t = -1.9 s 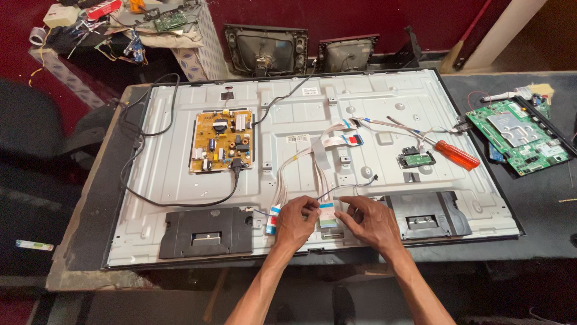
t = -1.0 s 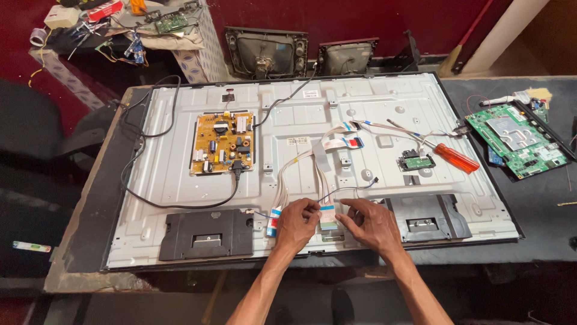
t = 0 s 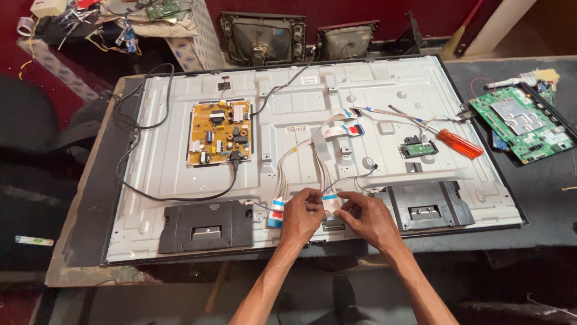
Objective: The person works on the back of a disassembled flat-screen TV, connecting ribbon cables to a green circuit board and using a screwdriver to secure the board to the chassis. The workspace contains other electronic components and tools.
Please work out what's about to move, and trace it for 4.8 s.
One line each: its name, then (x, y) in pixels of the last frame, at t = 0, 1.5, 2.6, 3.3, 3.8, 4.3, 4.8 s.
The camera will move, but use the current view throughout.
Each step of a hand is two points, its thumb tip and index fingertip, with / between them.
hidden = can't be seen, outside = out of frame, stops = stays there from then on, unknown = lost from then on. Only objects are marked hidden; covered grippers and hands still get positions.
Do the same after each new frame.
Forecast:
left hand: (327, 212)/(321, 196) (325, 213)/(316, 184) stops

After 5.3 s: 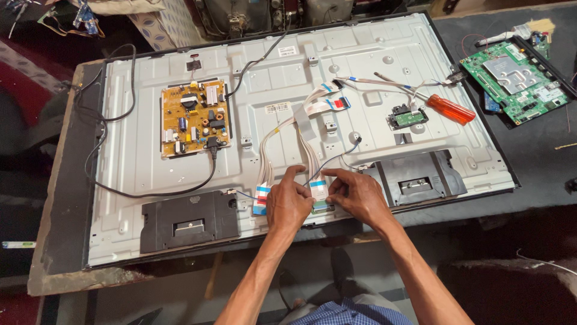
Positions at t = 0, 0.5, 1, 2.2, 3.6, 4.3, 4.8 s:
left hand: (313, 199)/(304, 170) (313, 199)/(303, 171) (314, 199)/(299, 173) (318, 201)/(301, 178) (316, 203)/(304, 180) (316, 203)/(305, 180) (252, 206)/(253, 191)
right hand: (329, 200)/(323, 171) (330, 202)/(323, 174) (330, 203)/(324, 173) (331, 199)/(330, 158) (324, 215)/(329, 155) (326, 215)/(329, 152) (325, 199)/(324, 186)

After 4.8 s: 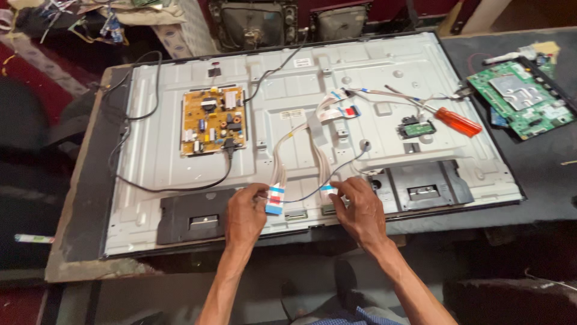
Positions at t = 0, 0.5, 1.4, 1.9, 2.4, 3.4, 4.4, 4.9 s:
white ribbon cable with red and blue tabs: (279, 167) (280, 165) (292, 162) stops
left hand: (263, 200)/(265, 186) (271, 202)/(268, 193) (288, 198)/(290, 191) (288, 195)/(291, 186) (291, 199)/(293, 190) stops
right hand: (333, 196)/(332, 183) (313, 196)/(309, 191) (321, 199)/(317, 194) (313, 222)/(299, 214) (307, 198)/(307, 187) (309, 198)/(309, 188) (303, 200)/(309, 198) (304, 201)/(309, 197)

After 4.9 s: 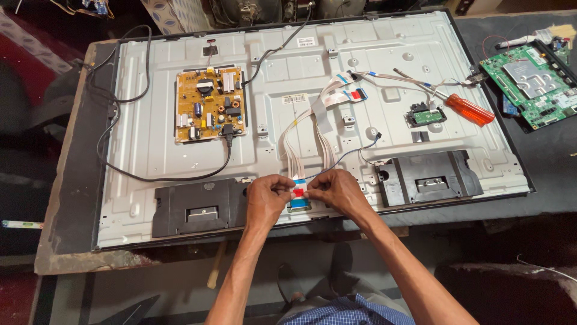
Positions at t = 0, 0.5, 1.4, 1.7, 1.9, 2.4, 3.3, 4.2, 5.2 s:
left hand: (293, 193)/(292, 184) (293, 193)/(291, 184) (292, 193)/(291, 183) (292, 194)/(290, 184) (292, 193)/(290, 183) (292, 193)/(290, 184) (293, 194)/(290, 188) (299, 208)/(293, 194) (299, 207)/(293, 201)

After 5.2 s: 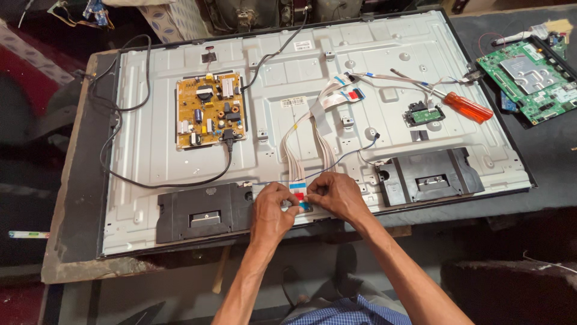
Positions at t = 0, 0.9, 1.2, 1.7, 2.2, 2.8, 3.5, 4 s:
white ribbon cable with red and blue tabs: (293, 160) (292, 161) (292, 159) (288, 179) (262, 191) (285, 159) stops
small green module with attached cable: (425, 116) (425, 116) (425, 116) (425, 116) (425, 116) (433, 120) (560, 78) (541, 153)
left hand: (301, 209)/(295, 203) (300, 208)/(293, 206) (300, 209)/(294, 205) (280, 220)/(278, 217) (270, 226)/(267, 225) (323, 207)/(320, 205) (341, 187)/(339, 185) (331, 182)/(329, 179)
right hand: (307, 200)/(313, 194) (308, 201)/(313, 193) (310, 199)/(315, 192) (356, 170)/(360, 166) (444, 140)/(446, 121) (422, 107)/(417, 100) outside outside

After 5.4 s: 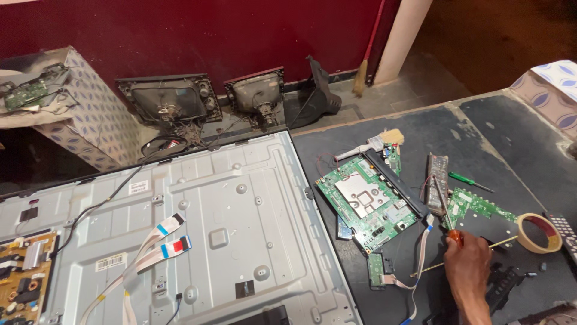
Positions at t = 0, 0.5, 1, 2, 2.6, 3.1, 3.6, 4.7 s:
white ribbon cable with blue stripe: (129, 310) (129, 310) (129, 310) (129, 310) outside outside outside outside
white ribbon cable with red and blue tabs: (88, 311) (88, 311) (88, 311) (88, 311) outside (93, 322) outside outside
orange-handled screwdriver: (453, 232) (460, 242) (460, 242) (460, 242) (460, 242) hidden hidden hidden
large green main circuit board: (369, 200) (373, 198) (374, 201) hidden (298, 209) (267, 210) (249, 227) (237, 230)
right hand: (449, 239)/(457, 233) (412, 201)/(424, 186) (400, 191)/(409, 174) unknown

